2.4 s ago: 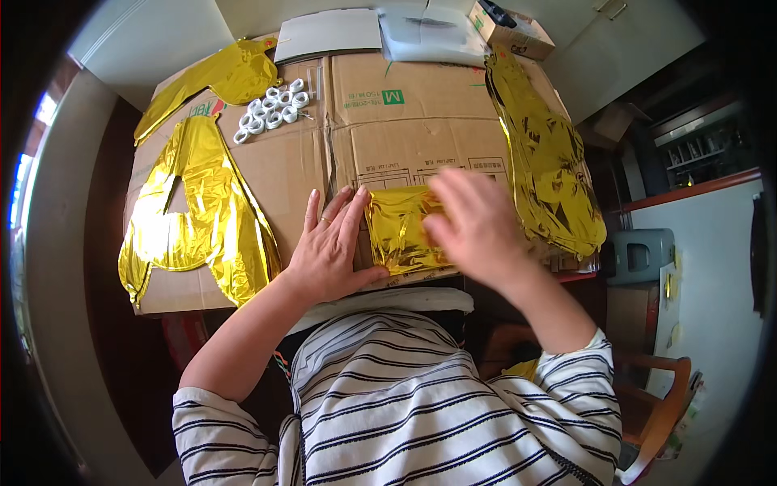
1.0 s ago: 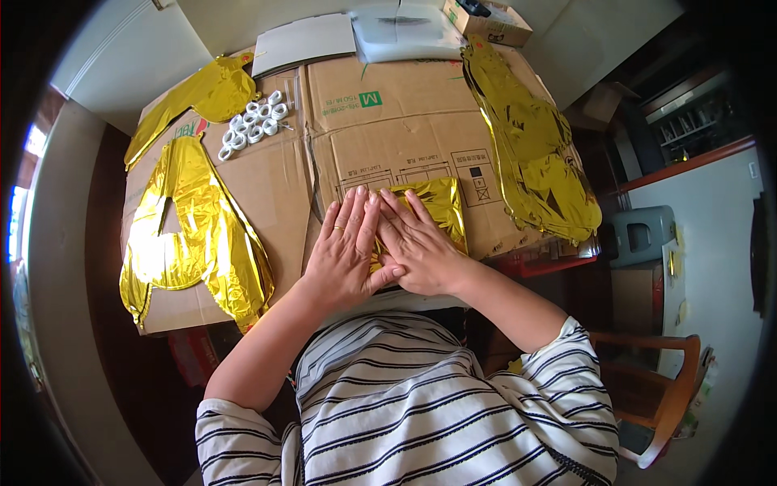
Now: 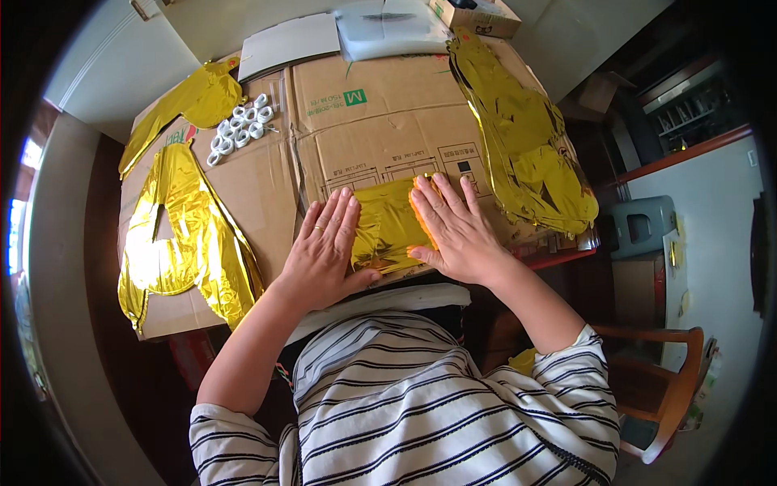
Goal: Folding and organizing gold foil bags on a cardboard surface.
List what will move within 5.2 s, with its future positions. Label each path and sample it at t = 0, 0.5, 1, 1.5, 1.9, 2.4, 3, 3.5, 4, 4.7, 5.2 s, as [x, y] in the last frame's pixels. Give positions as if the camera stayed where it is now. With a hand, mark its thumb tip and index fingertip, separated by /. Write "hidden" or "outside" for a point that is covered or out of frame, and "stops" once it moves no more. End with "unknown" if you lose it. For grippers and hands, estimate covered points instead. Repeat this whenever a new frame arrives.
left hand: [376, 274]/[353, 197] [429, 243]/[392, 177] [427, 243]/[388, 182] [428, 243]/[386, 180] unknown
right hand: [412, 252]/[418, 190] [411, 249]/[418, 193] [471, 214]/[469, 185] [448, 179]/[440, 165] [446, 179]/[439, 169] [449, 174]/[440, 166] [446, 174]/[444, 167] [452, 182]/[445, 172] [455, 175]/[449, 164] [434, 167]/[443, 177] [440, 162]/[448, 175]

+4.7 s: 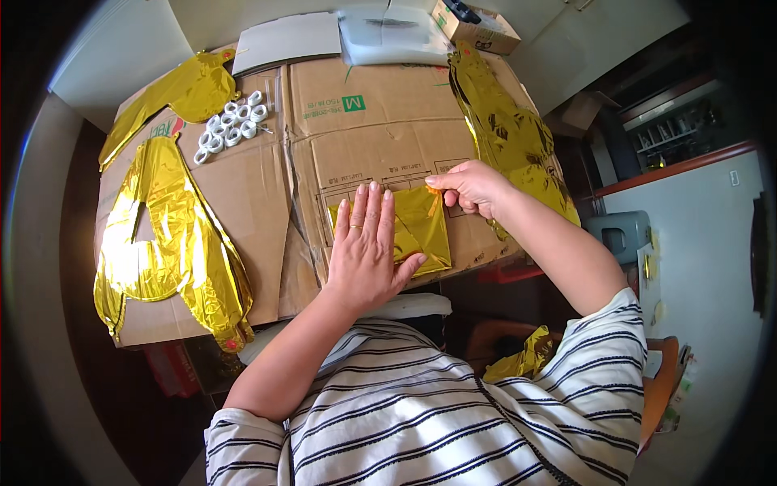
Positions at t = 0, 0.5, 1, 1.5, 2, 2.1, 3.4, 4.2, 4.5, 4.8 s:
right hand: [427, 179]/[434, 190] [433, 175]/[440, 188] [434, 179]/[439, 185] [428, 180]/[437, 188] [432, 178]/[435, 184] [434, 177]/[434, 185] [445, 176]/[443, 170] [435, 185]/[436, 181] [430, 185]/[434, 174] [445, 200]/[444, 182]

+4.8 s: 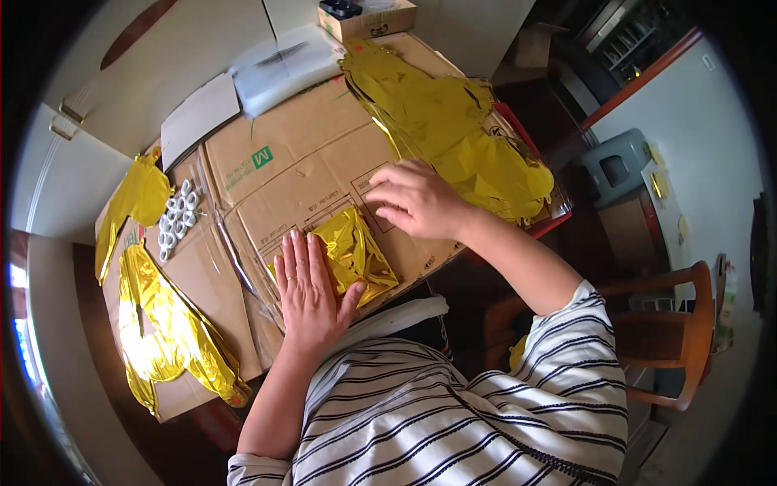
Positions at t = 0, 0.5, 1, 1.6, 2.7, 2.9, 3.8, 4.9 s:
right hand: [381, 214]/[371, 197] [375, 242]/[365, 223] [378, 232]/[366, 220] [369, 207]/[357, 196] [357, 216]/[360, 223] [354, 217]/[360, 218] [356, 211]/[352, 208] [368, 219]/[349, 211]

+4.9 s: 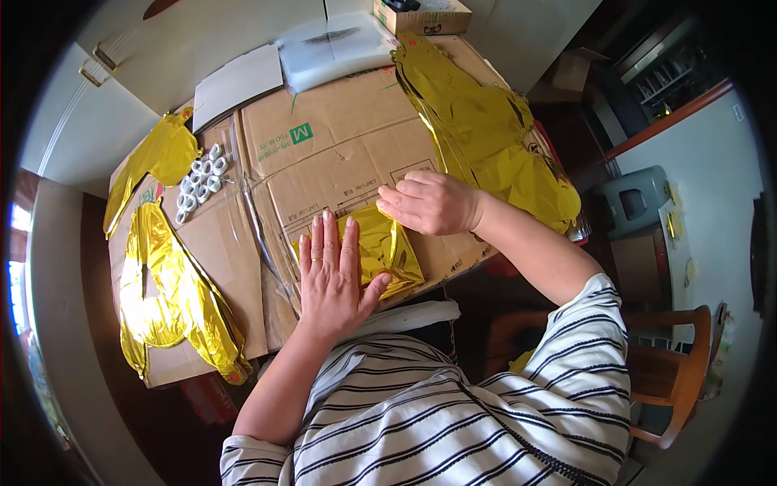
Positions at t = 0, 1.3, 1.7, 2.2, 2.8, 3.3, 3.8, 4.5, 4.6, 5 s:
left hand: [386, 273]/[347, 220] [390, 274]/[356, 220] [389, 274]/[355, 219] [390, 275]/[357, 220] [385, 271]/[334, 214] [382, 274]/[341, 218] [327, 294]/[292, 232] [327, 295]/[291, 229] [327, 295]/[289, 230] [322, 293]/[281, 231]
right hand: [401, 212]/[383, 202] [401, 195]/[400, 192] [399, 195]/[398, 193] [390, 256]/[386, 195] unknown

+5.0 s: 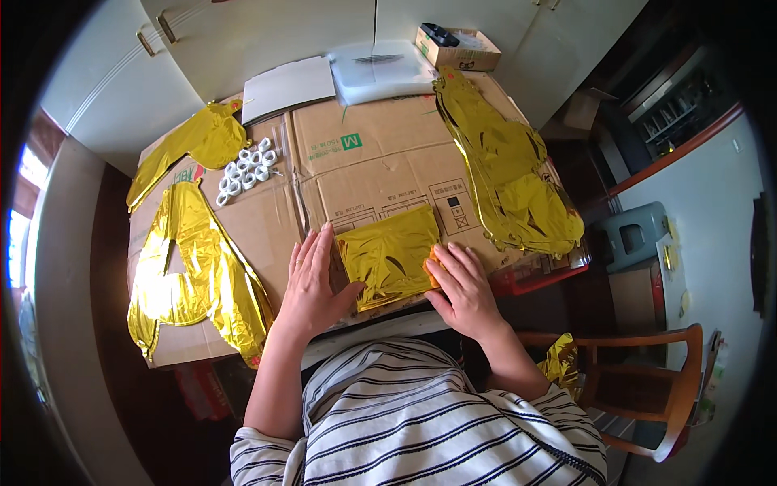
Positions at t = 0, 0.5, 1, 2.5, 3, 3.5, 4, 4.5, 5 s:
folded gold foil bag: [390, 256] [392, 263] [393, 269] [382, 228] stops
left hand: [356, 287]/[327, 224] [363, 280]/[355, 233] [354, 274]/[356, 237] [373, 226]/[370, 190] [384, 238]/[369, 197] [392, 254]/[380, 194] [388, 224]/[386, 208] [385, 221]/[383, 211] [385, 223]/[378, 210]
right hand: [427, 295]/[430, 261] [431, 302]/[424, 271] [438, 296]/[432, 282] [404, 167]/[407, 141] [430, 242]/[432, 223] [430, 233]/[430, 225] [421, 243]/[422, 229] [426, 235]/[431, 226] [431, 239]/[437, 222]

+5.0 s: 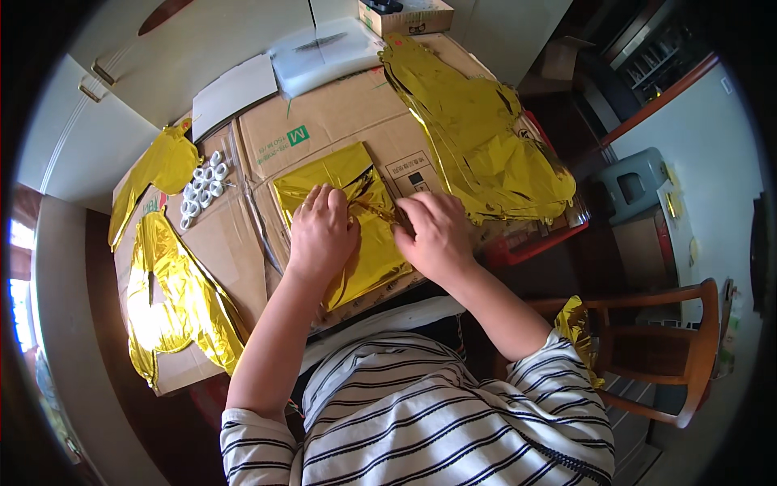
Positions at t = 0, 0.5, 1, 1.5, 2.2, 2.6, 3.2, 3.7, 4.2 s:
left hand: [347, 215]/[336, 202] [348, 213]/[338, 199] [348, 211]/[339, 198] [337, 209]/[327, 192] [332, 200]/[326, 188] [330, 208]/[322, 193] [334, 207]/[332, 191] stops
right hand: [399, 224]/[401, 205] [396, 238]/[400, 234] [401, 218]/[392, 209] [388, 211]/[381, 199] [380, 228]/[359, 206] [365, 237]/[347, 211] [383, 211]/[370, 201] [376, 229]/[356, 210] [374, 229]/[359, 212]

